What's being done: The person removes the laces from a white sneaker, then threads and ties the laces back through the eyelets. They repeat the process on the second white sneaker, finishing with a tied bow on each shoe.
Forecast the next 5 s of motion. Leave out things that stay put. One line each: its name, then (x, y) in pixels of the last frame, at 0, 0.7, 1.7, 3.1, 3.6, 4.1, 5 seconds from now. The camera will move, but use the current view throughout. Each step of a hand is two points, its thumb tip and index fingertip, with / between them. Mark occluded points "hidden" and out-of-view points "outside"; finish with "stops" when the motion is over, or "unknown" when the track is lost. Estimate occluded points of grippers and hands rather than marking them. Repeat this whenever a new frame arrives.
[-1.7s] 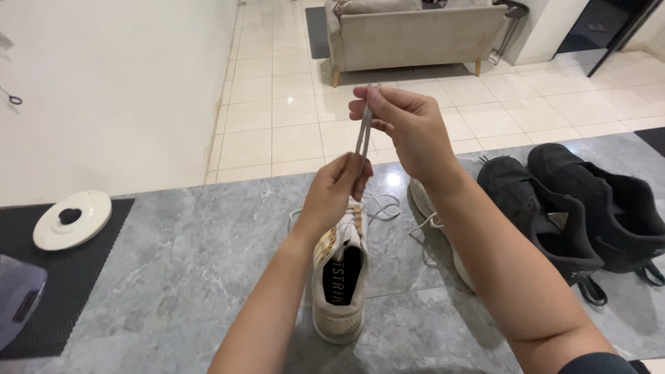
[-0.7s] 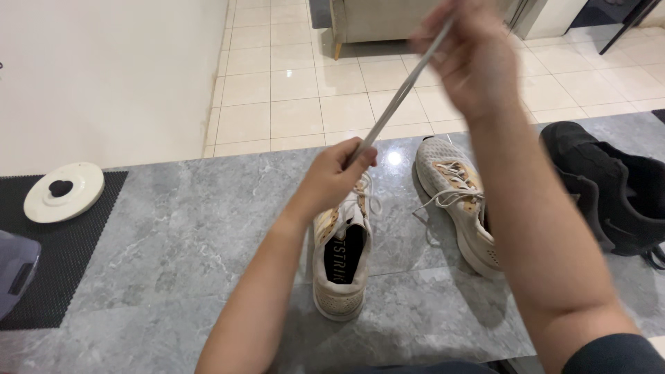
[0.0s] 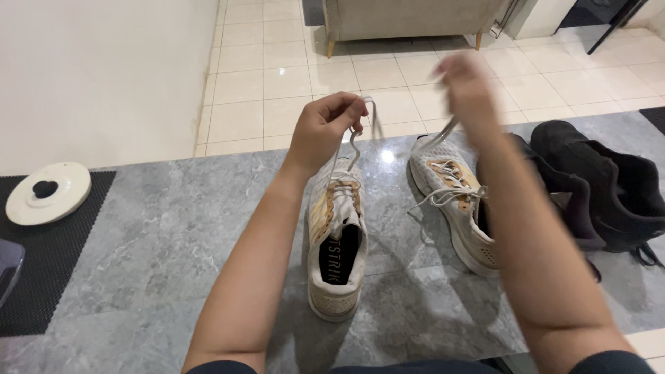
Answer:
white sneaker with yellow stripes: (337, 237) (343, 238) (351, 245) (342, 250) (342, 250) (342, 250) (342, 241)
white shoelace: (370, 109) (372, 138) (376, 112) (359, 45) (378, 97) (391, 114) (364, 145)
left hand: (360, 101)/(365, 110) (374, 112)/(377, 109) (376, 74)/(371, 80) (357, 50)/(356, 60) (335, 159)/(337, 161) (349, 115)/(352, 132) (358, 140)/(371, 135)
right hand: (445, 72)/(443, 70) (336, 181)/(335, 166) (341, 203)/(352, 172) unknown

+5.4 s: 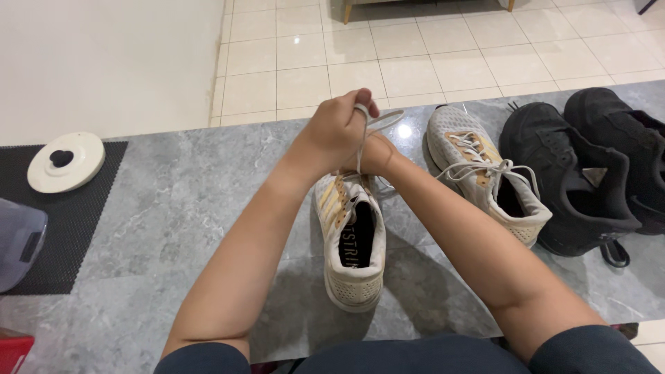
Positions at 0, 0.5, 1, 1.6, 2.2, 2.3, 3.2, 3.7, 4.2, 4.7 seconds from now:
white shoelace: (369, 125) (394, 119) (399, 149) (365, 168) (321, 177) (326, 178) (329, 181) (333, 176) (331, 174) (333, 169)
left hand: (357, 103)/(370, 110) (345, 159)/(346, 115) (357, 172)/(351, 162) (276, 80)/(274, 66) (309, 166)/(297, 163) (331, 180)/(319, 179) (327, 188)/(326, 182) (330, 185)/(327, 176) (333, 184)/(330, 173) (334, 176)/(332, 168)
right hand: (331, 166)/(333, 159) (404, 86)/(414, 93) (419, 17)/(419, 29) (396, 57)/(398, 51) (356, 157)/(347, 152) (344, 172)/(341, 166) (340, 191)/(337, 183) (339, 190)/(345, 185) (336, 189)/(340, 183) (338, 181)/(341, 174)

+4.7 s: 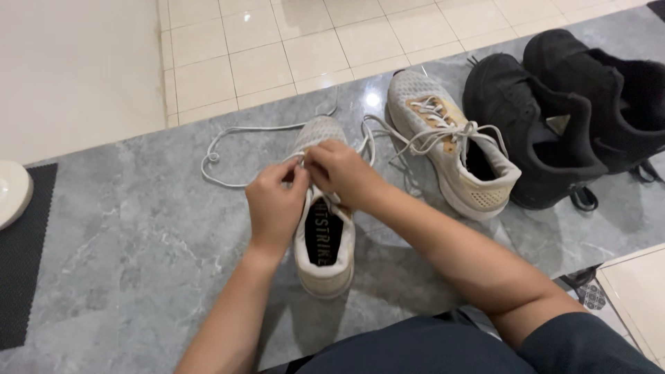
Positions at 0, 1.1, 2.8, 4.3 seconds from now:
white shoelace: (299, 158) (295, 154) hidden (279, 172)
left hand: (301, 167)/(297, 157) (286, 159)/(295, 156) unknown
right hand: (308, 171)/(309, 162) (308, 166)/(313, 160) (312, 170)/(312, 141) (313, 176)/(308, 138)

